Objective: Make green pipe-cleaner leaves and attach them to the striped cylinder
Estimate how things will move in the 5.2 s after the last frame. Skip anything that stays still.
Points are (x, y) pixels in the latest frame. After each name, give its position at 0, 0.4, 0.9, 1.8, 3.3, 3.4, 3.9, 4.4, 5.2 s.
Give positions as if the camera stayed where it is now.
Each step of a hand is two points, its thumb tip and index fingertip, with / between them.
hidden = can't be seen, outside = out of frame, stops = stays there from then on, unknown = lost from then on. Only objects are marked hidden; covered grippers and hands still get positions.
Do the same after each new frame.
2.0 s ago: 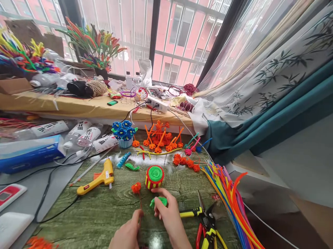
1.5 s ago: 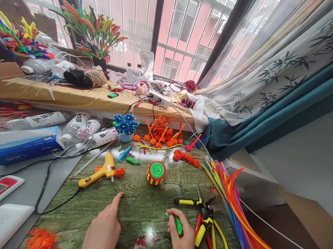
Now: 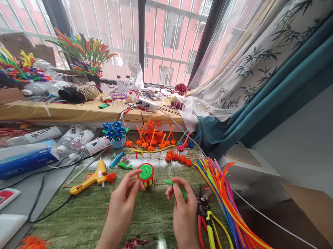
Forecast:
green pipe-cleaner leaf: (178, 187) (170, 175) (163, 165) (158, 168) (152, 169) (152, 169) (156, 168) (157, 166) (160, 166)
red and yellow striped cylinder with green top: (146, 175) (147, 173) (145, 158) stops
left hand: (137, 180)/(141, 173) (140, 183)/(139, 175) (139, 162)/(135, 159) (145, 170)/(147, 168) (147, 172)/(148, 173) (147, 172)/(148, 172) (150, 172)/(151, 176) (151, 173)/(152, 178) (156, 169)/(156, 180)
right hand: (175, 182)/(173, 181) (160, 161)/(161, 159) (162, 159)/(161, 160) (156, 165)/(156, 166) (155, 168)/(154, 169) (154, 168)/(153, 167) (155, 166)/(154, 160) (154, 168)/(153, 170) (157, 164)/(156, 162)

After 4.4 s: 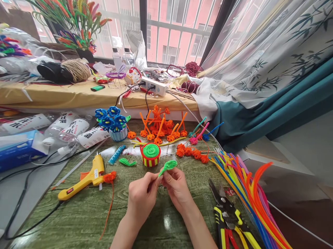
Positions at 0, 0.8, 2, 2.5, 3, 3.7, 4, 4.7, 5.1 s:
green pipe-cleaner leaf: (168, 167) (172, 167) (175, 167) (172, 169) (172, 168) (172, 167) (169, 165) (168, 163) (166, 163)
left hand: (160, 177)/(160, 183) (167, 172)/(166, 185) (158, 175)/(161, 184) (161, 175)/(164, 184) (158, 175)/(163, 180) (161, 176)/(167, 175) (159, 174)/(163, 177) (156, 174)/(162, 174) (162, 171)/(163, 176)
right hand: (164, 172)/(162, 172) (167, 165)/(166, 162) (174, 162)/(175, 166) (171, 163)/(172, 168) (171, 165)/(170, 168) (171, 165)/(171, 157) (164, 170)/(163, 168) (167, 167)/(164, 173) (161, 171)/(160, 171)

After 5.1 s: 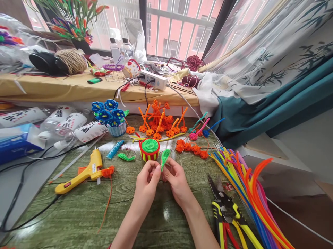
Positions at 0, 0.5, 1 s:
green pipe-cleaner leaf: (164, 158) (158, 156) (158, 156)

